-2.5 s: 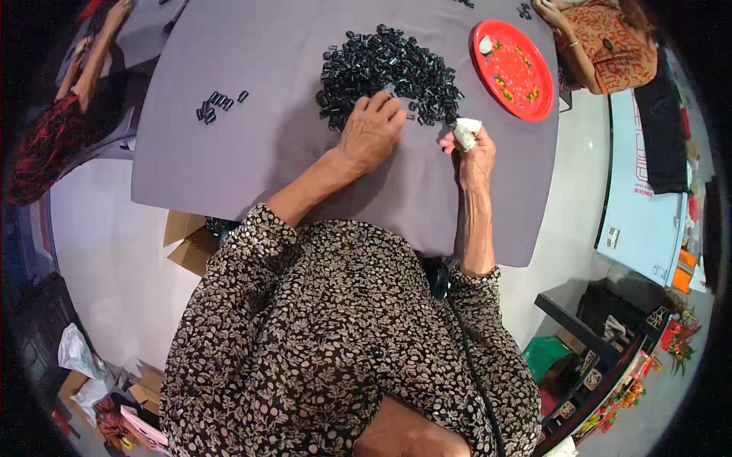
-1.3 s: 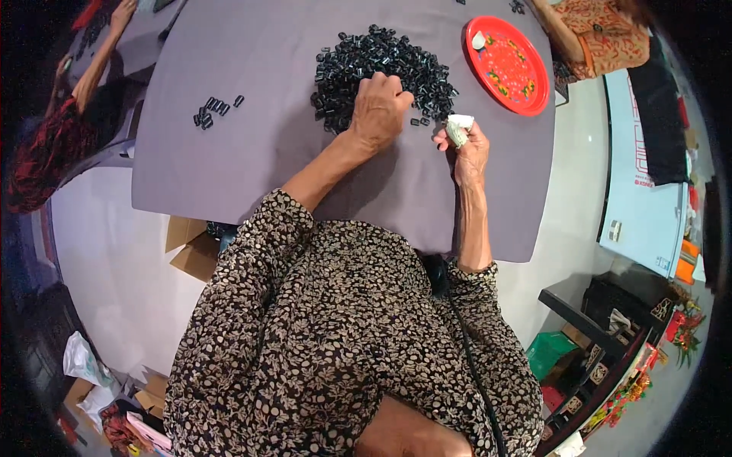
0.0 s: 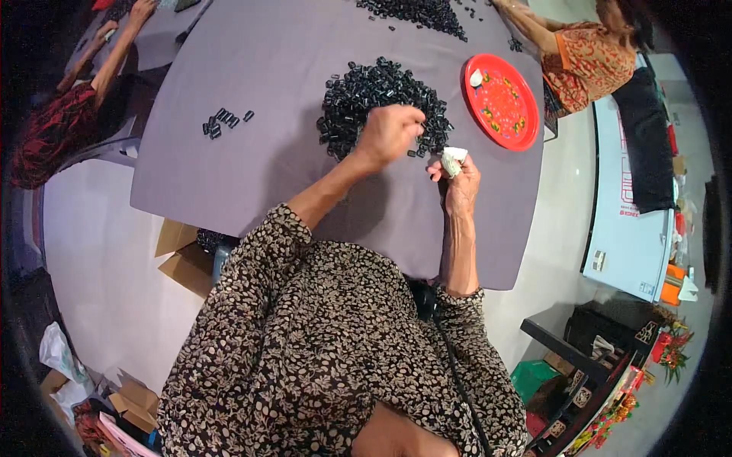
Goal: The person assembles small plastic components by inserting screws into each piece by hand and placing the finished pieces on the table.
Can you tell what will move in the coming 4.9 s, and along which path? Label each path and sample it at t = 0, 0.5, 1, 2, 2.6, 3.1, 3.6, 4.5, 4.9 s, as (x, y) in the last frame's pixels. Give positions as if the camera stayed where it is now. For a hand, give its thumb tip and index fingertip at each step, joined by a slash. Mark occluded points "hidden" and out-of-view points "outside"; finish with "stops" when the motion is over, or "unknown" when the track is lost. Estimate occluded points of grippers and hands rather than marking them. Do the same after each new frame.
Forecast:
black plastic clip piece: hidden (438, 96) (437, 89) (440, 101) (435, 100) (418, 84) (417, 86) (437, 100) (439, 99)
left hand: (418, 129)/(417, 126) (424, 89)/(430, 88) (421, 84)/(428, 83) (436, 105)/(440, 98) (430, 104)/(434, 96) (417, 92)/(419, 83) (415, 92)/(415, 84) (432, 105)/(435, 97) (436, 104)/(440, 96)
right hand: (448, 155)/(444, 152) (467, 106)/(466, 90) (460, 104)/(458, 82) (464, 110)/(458, 89) (458, 105)/(451, 81) (446, 134)/(439, 121) (415, 155)/(418, 150) (448, 123)/(450, 102) (445, 124)/(452, 102)

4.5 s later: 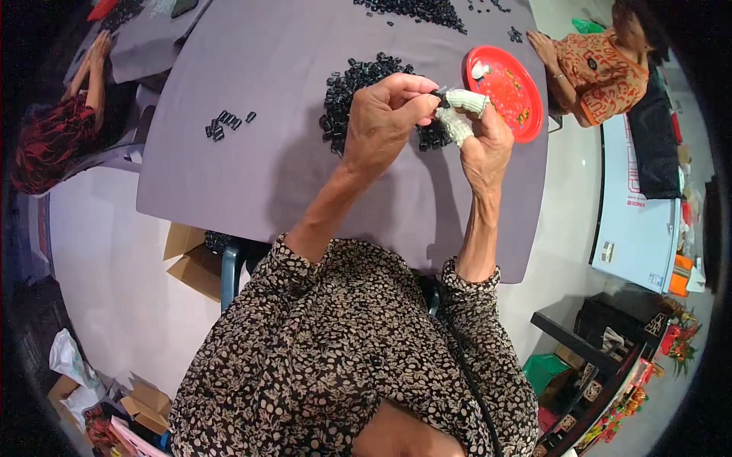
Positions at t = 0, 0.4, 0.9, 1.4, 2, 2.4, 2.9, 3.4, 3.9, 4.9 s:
black plastic clip piece: (444, 102) (446, 104) (443, 99) (442, 105) (455, 102) (462, 94) (449, 95) (443, 95) hidden hidden
left hand: (432, 99)/(435, 91) (436, 98)/(440, 90) (432, 95)/(436, 89) (433, 100)/(433, 90) (435, 99)/(436, 88) (435, 105)/(440, 95) (433, 104)/(440, 94) (432, 103)/(436, 95) (423, 95)/(429, 92) (435, 110)/(437, 111)
right hand: (449, 117)/(451, 96) (447, 118)/(453, 96) (447, 108)/(450, 91) (445, 117)/(452, 96) (458, 108)/(462, 90) (469, 101)/(467, 84) (456, 104)/(454, 85) (451, 103)/(446, 88) (435, 111)/(442, 91) (434, 119)/(449, 109)

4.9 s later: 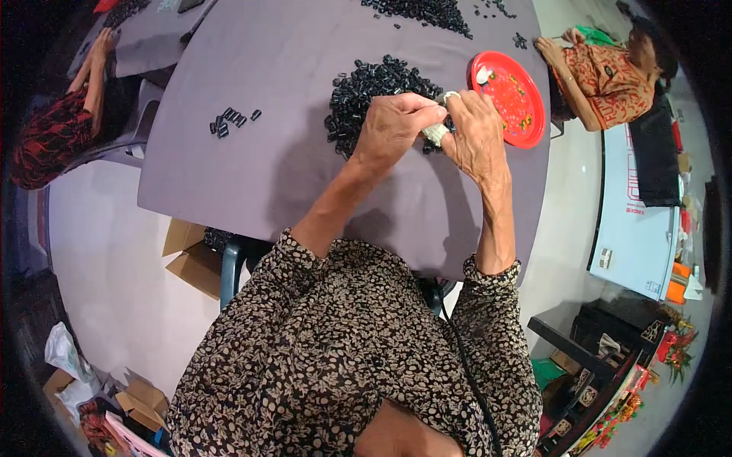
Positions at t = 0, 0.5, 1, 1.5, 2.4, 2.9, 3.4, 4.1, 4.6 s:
black plastic clip piece: hidden hidden hidden (327, 90) (249, 112) stops
left hand: (440, 113)/(442, 113) (446, 120)/(444, 121) (448, 124)/(446, 127) (328, 95)/(322, 95) (349, 131)/(346, 125) (388, 141)/(390, 140) (387, 134)/(387, 131) (407, 149)/(404, 154) (394, 131)/(393, 134)
right hand: (439, 122)/(454, 113) (449, 128)/(454, 115) (440, 128)/(457, 119) (449, 133)/(456, 127) (422, 149)/(422, 142) (432, 151)/(430, 145) (428, 136)/(426, 131) (426, 158)/(432, 148) (432, 141)/(429, 137)

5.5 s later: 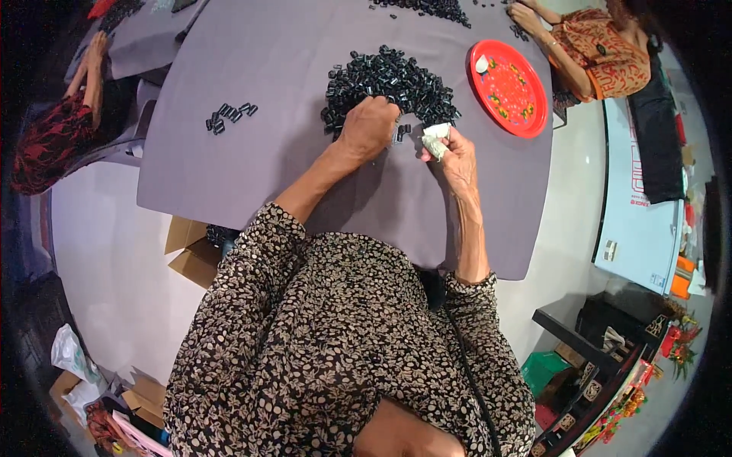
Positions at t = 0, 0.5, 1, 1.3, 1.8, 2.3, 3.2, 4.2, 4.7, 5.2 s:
black plastic clip piece: hidden (427, 102) (434, 103) (435, 105) (438, 110) (432, 104) (424, 88) (460, 99) stops
black plastic clip piece: hidden hidden hidden hidden hidden hidden hidden (481, 92) (470, 98) (467, 98)
left hand: (391, 118)/(391, 118) (415, 103)/(425, 98) (421, 101)/(429, 95) (424, 105)/(431, 99) (429, 111)/(436, 104) (425, 107)/(430, 101) (421, 92)/(424, 85) (457, 100)/(461, 96) (457, 103)/(460, 94) (454, 104)/(456, 93)
right hand: (429, 140)/(425, 137) (438, 113)/(434, 103) (459, 115)/(453, 99) (463, 124)/(456, 104) (463, 125)/(459, 109) (452, 112)/(447, 99) (429, 144)/(431, 137) (501, 96)/(487, 81) (482, 102)/(483, 86) (466, 109)/(479, 88)

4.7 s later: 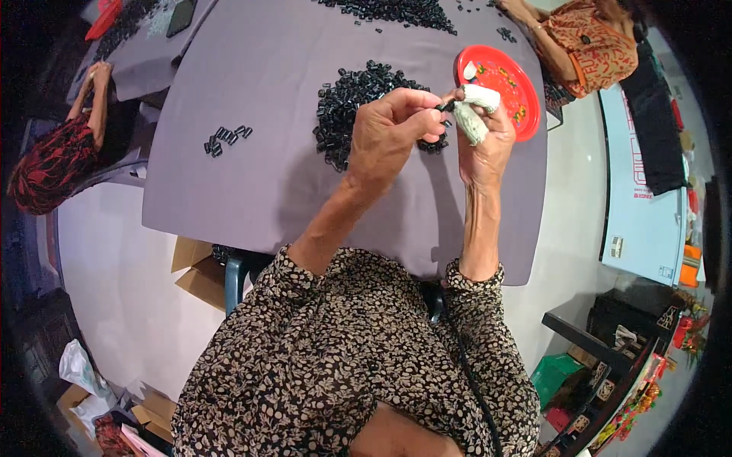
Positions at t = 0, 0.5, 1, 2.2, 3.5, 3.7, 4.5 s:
black plastic clip piece: (439, 109) (437, 108) (435, 106) (435, 111) (426, 110) (423, 109) hidden
black plastic clip piece: (450, 106) (447, 107) (445, 109) (445, 106) (429, 108) (427, 108) hidden
left hand: (436, 113)/(439, 103) (433, 114)/(435, 102) (432, 112)/(433, 102) (431, 114)/(433, 108) (421, 118)/(423, 112) (421, 119)/(422, 112) (414, 112)/(415, 110)
right hand: (462, 108)/(462, 92) (448, 118)/(458, 95) (447, 120)/(453, 97) (458, 111)/(454, 92) (441, 117)/(434, 99) (436, 119)/(431, 103) (415, 128)/(425, 104)

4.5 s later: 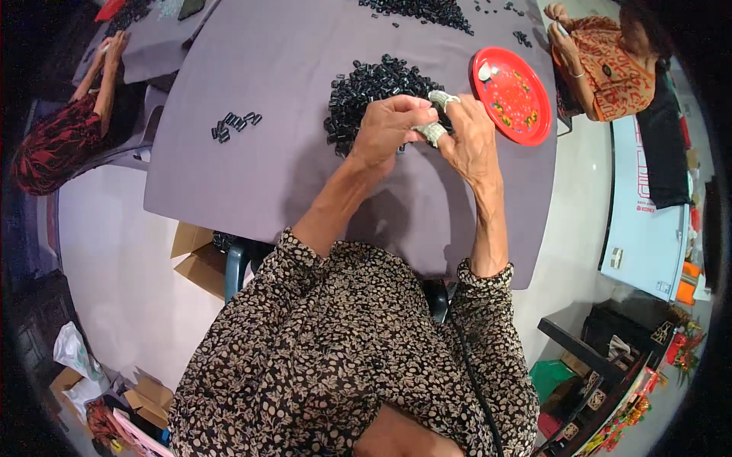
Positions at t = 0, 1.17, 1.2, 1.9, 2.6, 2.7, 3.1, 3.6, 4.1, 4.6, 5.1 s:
left hand: (431, 110)/(432, 108) (435, 135)/(430, 137) (435, 135)/(430, 138) (432, 146)/(430, 150) (429, 146)/(427, 149) (430, 147)/(428, 150) (424, 140)/(421, 143) (251, 114)/(243, 112) (239, 119)/(229, 113) (367, 176)/(368, 169) (396, 216)/(401, 206)
right hand: (431, 126)/(442, 104) (428, 140)/(440, 132) (426, 141)/(441, 134) (427, 149)/(442, 147) (427, 149)/(441, 147) (427, 151)/(441, 149) (427, 150)/(438, 145) (449, 163)/(456, 163) (460, 173)/(463, 170) (454, 178)/(459, 170) (455, 196)/(461, 179)

